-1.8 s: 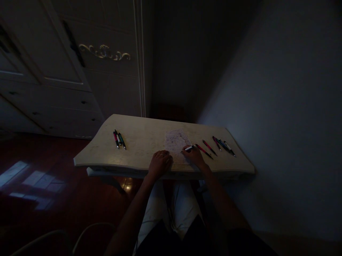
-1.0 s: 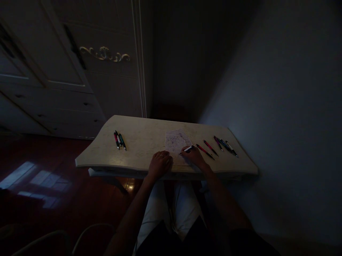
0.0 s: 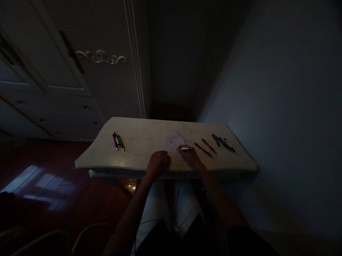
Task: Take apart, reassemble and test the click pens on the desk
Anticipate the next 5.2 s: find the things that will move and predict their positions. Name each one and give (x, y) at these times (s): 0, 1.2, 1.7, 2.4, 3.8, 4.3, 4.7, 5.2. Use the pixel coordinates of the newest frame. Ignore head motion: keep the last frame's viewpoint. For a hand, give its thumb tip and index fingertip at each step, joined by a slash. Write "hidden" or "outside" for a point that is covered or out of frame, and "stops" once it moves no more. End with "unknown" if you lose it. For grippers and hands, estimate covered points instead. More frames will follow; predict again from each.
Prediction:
white click pen with black grip: (185, 149) (183, 145) (179, 140) (197, 145) (188, 141) (188, 140) (189, 138) (206, 151)
right hand: (180, 149)/(178, 149) (177, 146)/(176, 146) (175, 143)/(176, 145) (190, 146)/(190, 149) (184, 143)/(184, 143) (185, 142)/(185, 142) (185, 140)/(185, 142) (198, 151)/(201, 147)

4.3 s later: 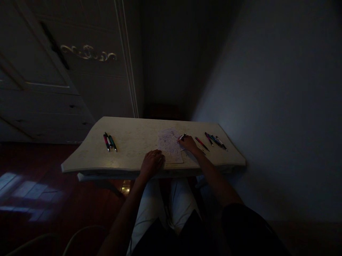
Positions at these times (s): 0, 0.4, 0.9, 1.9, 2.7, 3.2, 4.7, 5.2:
white click pen with black grip: (182, 138) (182, 137) (199, 148) (187, 151) (212, 140) (206, 141) stops
red click pen: (106, 142) (106, 142) (106, 142) (106, 142) (106, 142) (106, 142) (120, 150) (168, 162)
left hand: (163, 159)/(164, 158) (163, 159)/(164, 158) (163, 158)/(164, 157) (164, 160)/(163, 157) (164, 160)/(163, 157) (161, 158)/(160, 152) (113, 150)/(104, 149) (172, 162)/(169, 154)
right hand: (179, 140)/(178, 140) (179, 138)/(179, 140) (192, 149)/(194, 145) (185, 155)/(190, 142) (210, 144)/(210, 138) (204, 144)/(203, 142) (189, 161)/(188, 158) (172, 161)/(172, 164)

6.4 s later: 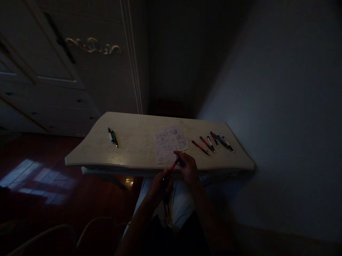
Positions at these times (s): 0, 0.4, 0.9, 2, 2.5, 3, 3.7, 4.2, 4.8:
red click pen: (173, 166) (174, 165) (177, 165) (173, 150) (168, 140) (167, 135) (160, 135) (157, 136) (161, 133)
left hand: (168, 168)/(173, 173) (169, 169)/(169, 173) (169, 170)/(169, 176) (168, 157)/(168, 154) (164, 143)/(160, 139) (165, 142)/(166, 140) (160, 139)/(161, 138) (157, 140)/(158, 139) (161, 137)/(162, 136)
right hand: (181, 153)/(174, 153) (181, 154)/(178, 153) (187, 157)/(182, 154) (182, 144)/(179, 149) (177, 141)/(176, 142) (171, 134)/(172, 141) (172, 138)/(170, 137) (171, 138)/(168, 136) (166, 136)/(164, 137)

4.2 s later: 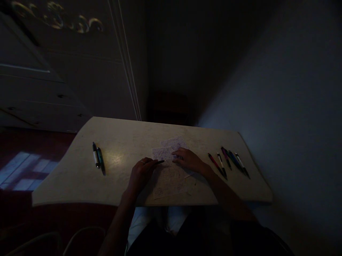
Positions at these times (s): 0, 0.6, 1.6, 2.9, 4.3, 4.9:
red click pen: (157, 164) (163, 159) (167, 160) (164, 156) (165, 160) (166, 158)
left hand: (156, 165)/(158, 162) (162, 160)/(163, 158) (159, 159)/(161, 159) (155, 156)/(152, 148) (155, 154)/(153, 162) (160, 159)/(158, 158)

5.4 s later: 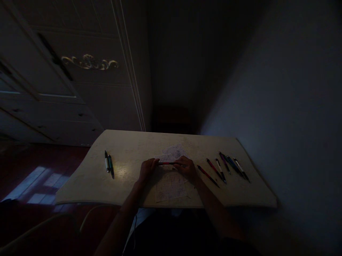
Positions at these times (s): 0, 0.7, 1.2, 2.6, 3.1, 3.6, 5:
red click pen: (166, 163) (165, 164) (165, 165) (158, 160) (160, 159) (159, 162) (161, 160)
left hand: (158, 159)/(157, 166) (159, 159)/(155, 168) (161, 162)/(158, 169) (152, 158)/(153, 169) (158, 161)/(156, 158) (157, 161)/(156, 159) (164, 167)/(165, 165)

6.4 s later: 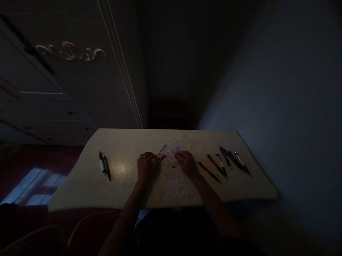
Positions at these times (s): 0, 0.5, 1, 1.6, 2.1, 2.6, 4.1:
right hand: (177, 158)/(172, 155) (181, 157)/(177, 148) (175, 157)/(181, 147) (176, 159)/(179, 149) (178, 160)/(178, 154) stops

